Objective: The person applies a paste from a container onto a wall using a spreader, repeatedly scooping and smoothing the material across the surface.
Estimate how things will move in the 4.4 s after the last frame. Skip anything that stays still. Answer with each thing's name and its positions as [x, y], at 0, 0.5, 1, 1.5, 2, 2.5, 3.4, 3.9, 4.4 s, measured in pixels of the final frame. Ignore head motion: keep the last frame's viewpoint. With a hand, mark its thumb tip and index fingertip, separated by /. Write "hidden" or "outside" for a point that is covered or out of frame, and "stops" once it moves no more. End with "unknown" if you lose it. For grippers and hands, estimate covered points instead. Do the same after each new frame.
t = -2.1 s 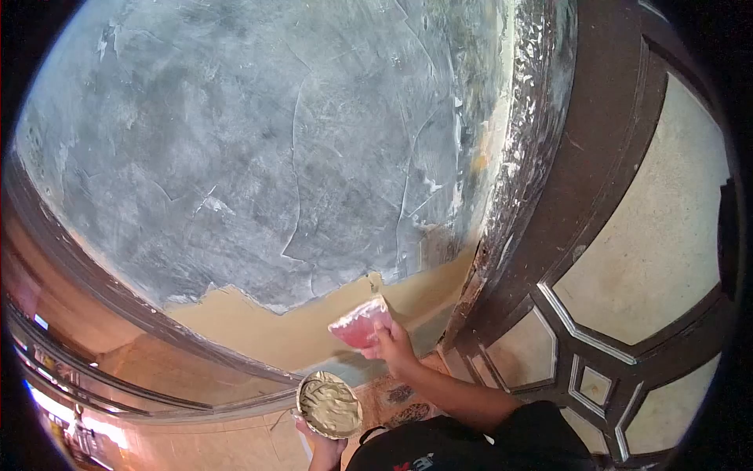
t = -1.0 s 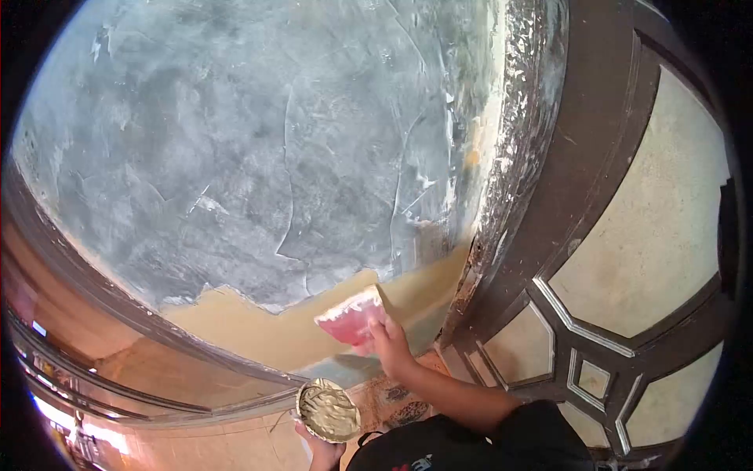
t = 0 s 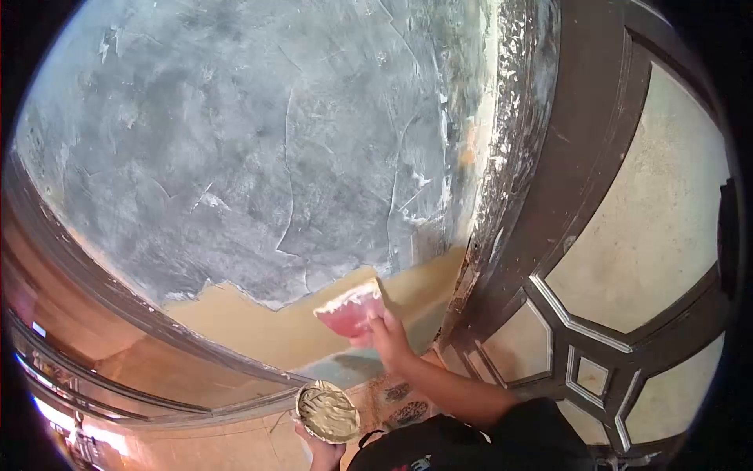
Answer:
red plastic spreader: [351, 311] [365, 332] [377, 337] [347, 325] [335, 344] [322, 349] [367, 339] [360, 302] [375, 332]
round tub of beige paste: [327, 412] [326, 417] [325, 418] [326, 417] [314, 422] [296, 422] [287, 422] [305, 421] [323, 418]
left hand: [291, 420]/[319, 397] [290, 425]/[316, 403] [289, 426]/[316, 404] [290, 426]/[318, 404] [279, 428]/[306, 408] [264, 424]/[291, 406] [253, 422]/[281, 405] unknown
right hand: [375, 317]/[369, 310] [382, 328]/[375, 326] [391, 339]/[387, 339] [357, 330]/[356, 319] [344, 345]/[342, 339] [335, 350]/[332, 349] [379, 336]/[377, 338] [376, 302]/[372, 299] [389, 328]/[384, 327]

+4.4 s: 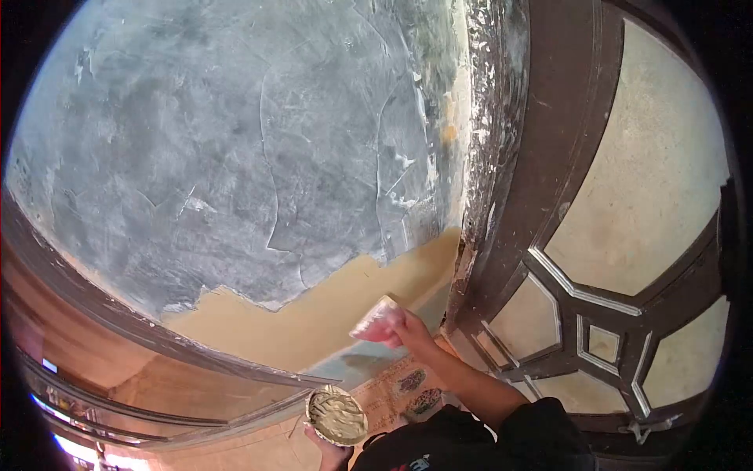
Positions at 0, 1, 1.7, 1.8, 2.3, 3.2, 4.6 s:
red plastic spreader: [378, 323] [405, 330] [380, 337] [353, 319] [408, 343] [387, 318] [420, 327]
round tub of beige paste: [337, 416] [343, 421] [339, 416] [339, 415] [340, 420] [373, 414] [387, 392]
left hand: [299, 423]/[326, 400] [307, 433]/[332, 408] [305, 427]/[329, 404] [305, 428]/[329, 404] [305, 432]/[328, 407] [340, 428]/[361, 402] [348, 414]/[370, 375]
right hand: [391, 317]/[387, 316] [414, 330]/[414, 329] [391, 338]/[387, 331] [371, 321]/[364, 314] [417, 344]/[415, 340] [398, 316]/[400, 313] [437, 322]/[435, 316]

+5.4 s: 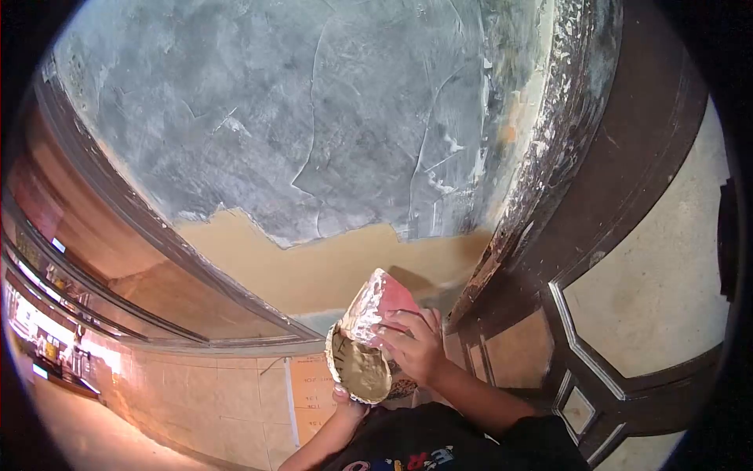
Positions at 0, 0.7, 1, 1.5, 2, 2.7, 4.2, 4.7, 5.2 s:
red plastic spreader: [379, 310] [435, 323] [449, 270] [453, 254] [443, 264] [460, 252] [418, 290] [403, 292] [444, 288]
round tub of beige paste: [358, 364] [336, 376] [338, 376] [342, 371] [349, 364] [348, 359] [389, 340] [380, 348] [355, 360]
left hand: [330, 384]/[355, 338] [296, 380]/[329, 360] [296, 378]/[330, 358] [301, 372]/[336, 355] [310, 361]/[343, 345] [310, 357]/[342, 341] [368, 366]/[385, 327] [355, 366]/[374, 335] [316, 361]/[351, 342]
right hand: [390, 341]/[382, 328] [446, 320]/[445, 320] [465, 268]/[459, 268] [469, 256]/[462, 259] [458, 264]/[452, 265] [478, 252]/[468, 253] [425, 322]/[420, 308] [409, 336]/[403, 326] [462, 287]/[460, 285]

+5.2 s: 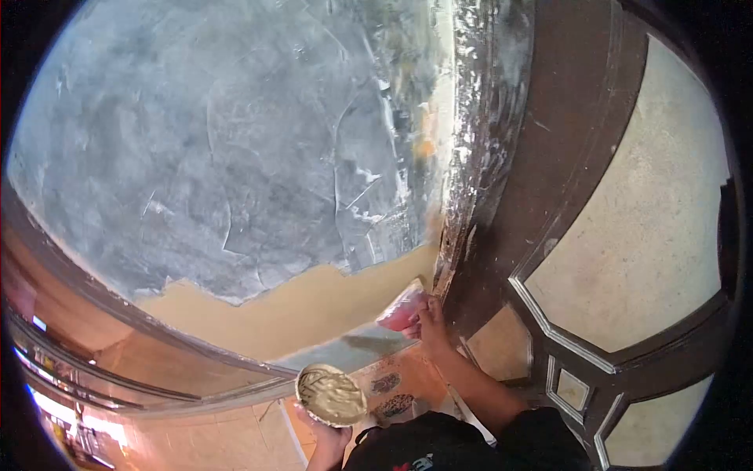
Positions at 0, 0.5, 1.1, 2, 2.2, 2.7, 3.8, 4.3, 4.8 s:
red plastic spreader: [402, 309] [408, 283] [414, 295] [408, 303] [399, 280] [384, 280] [387, 332] [381, 343] [369, 356]
right hand: [419, 304]/[418, 301] [424, 274]/[417, 280] [429, 288]/[423, 293] [418, 302]/[416, 304] [414, 283]/[411, 282] [403, 279]/[398, 277] [402, 353]/[399, 343] [403, 372]/[401, 365] [389, 372]/[385, 365]

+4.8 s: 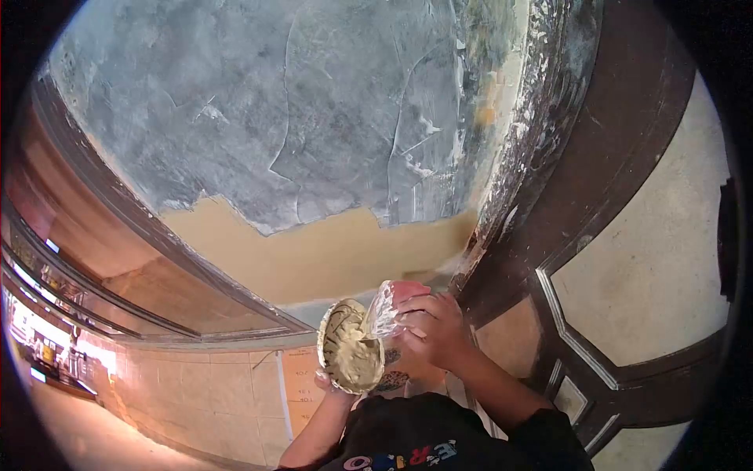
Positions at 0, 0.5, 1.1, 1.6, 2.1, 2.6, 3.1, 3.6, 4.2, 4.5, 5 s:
red plastic spreader: [392, 309] [423, 293] [422, 258] [420, 244] [432, 237] [437, 245] [430, 255] [404, 265] [407, 274] [430, 252] [417, 241]
round tub of beige paste: [351, 346] [328, 366] [310, 368] [316, 353] [317, 348] [323, 348] [323, 344] [324, 347] [318, 348] [321, 348] [330, 351]
left hand: [315, 369]/[352, 323] [286, 372]/[321, 345] [270, 371]/[301, 351] [274, 354]/[309, 335] [278, 348]/[312, 333] [284, 345]/[318, 332] [285, 342]/[319, 328] [287, 342]/[319, 329] [280, 345]/[313, 330] [284, 346]/[315, 332] [294, 347]/[324, 332]
right hand: [407, 331]/[406, 321] [437, 290]/[434, 291] [437, 254]/[433, 257] [432, 242]/[432, 247] [452, 236]/[443, 240] [454, 243]/[446, 245] [444, 258]/[438, 258] [416, 269]/[412, 269] [420, 274]/[417, 275] [443, 247]/[437, 253] [430, 249]/[426, 247]

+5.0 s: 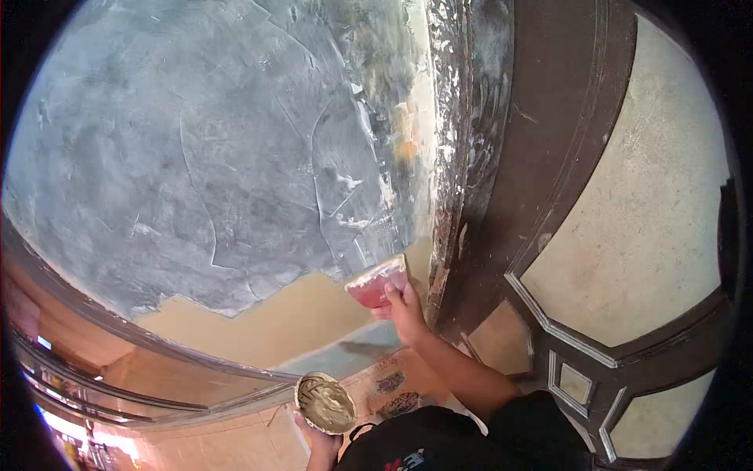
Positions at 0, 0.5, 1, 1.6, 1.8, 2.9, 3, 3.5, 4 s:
red plastic spreader: [376, 283] [401, 274] [407, 330] [410, 357] [405, 354] [304, 391] [299, 395] [296, 407] [392, 347]
round tub of beige paste: [325, 404] [336, 409] [347, 414] [342, 428] [341, 421] [290, 433] [288, 433] [305, 441] [299, 437]
right hand: [391, 287]/[388, 284] [416, 274]/[412, 273] [415, 329]/[416, 330] [418, 357]/[419, 348] [417, 353]/[417, 341] [328, 408]/[318, 405] [325, 413]/[312, 411] [319, 429]/[313, 426] [404, 344]/[402, 345]

